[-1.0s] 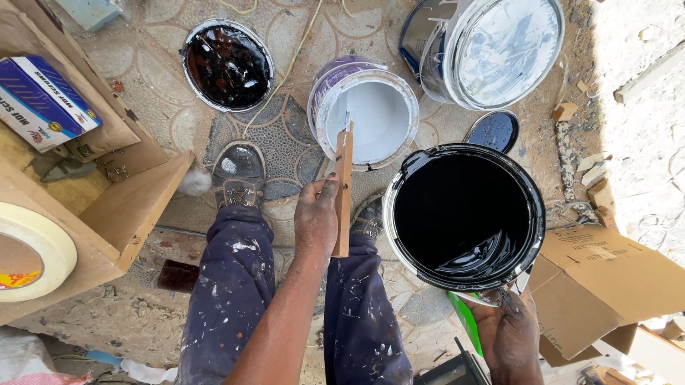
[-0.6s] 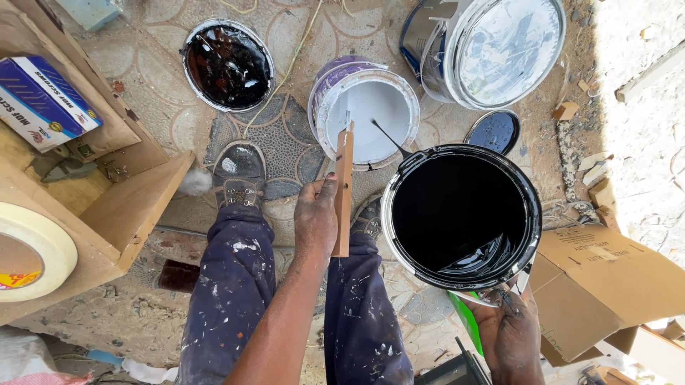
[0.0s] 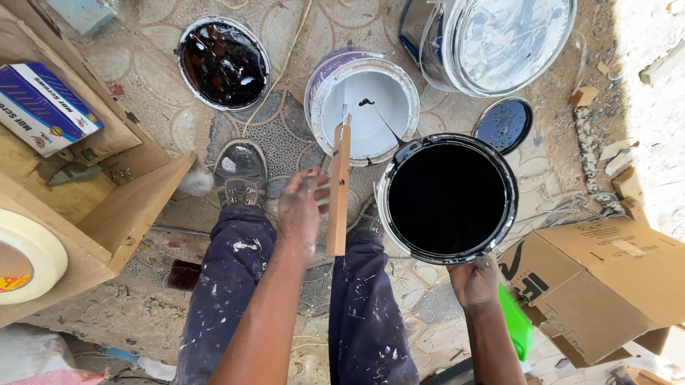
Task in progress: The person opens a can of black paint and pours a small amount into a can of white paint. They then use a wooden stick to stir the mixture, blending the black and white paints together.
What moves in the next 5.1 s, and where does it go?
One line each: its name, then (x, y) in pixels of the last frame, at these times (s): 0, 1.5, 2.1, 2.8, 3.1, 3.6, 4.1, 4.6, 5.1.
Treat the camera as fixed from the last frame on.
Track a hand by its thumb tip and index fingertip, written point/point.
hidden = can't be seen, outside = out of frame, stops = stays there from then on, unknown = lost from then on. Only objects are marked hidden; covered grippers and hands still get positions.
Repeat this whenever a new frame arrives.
black paint can: (446, 199) (477, 191) (497, 172) (505, 170) stops
small round metal can lid with black-coated underside: (503, 125) (503, 125) (503, 125) (503, 125) (503, 125) (513, 140) (540, 198) (532, 191) (506, 191)
left hand: (313, 172)/(320, 168) (436, 191)/(466, 164) (429, 202)/(460, 174) (525, 181)/(523, 182) (539, 158)/(556, 178) (567, 198)/(539, 189) (511, 203)/(482, 193) (475, 172)/(440, 166) (462, 179)/(435, 179)
right hand: (472, 242)/(468, 221) (477, 212)/(471, 197) (481, 182)/(472, 173) (496, 198)/(490, 175) (488, 165)/(476, 165) (518, 170)/(518, 175) (492, 223)/(495, 230) (502, 193)/(549, 179) (493, 203)/(536, 190)

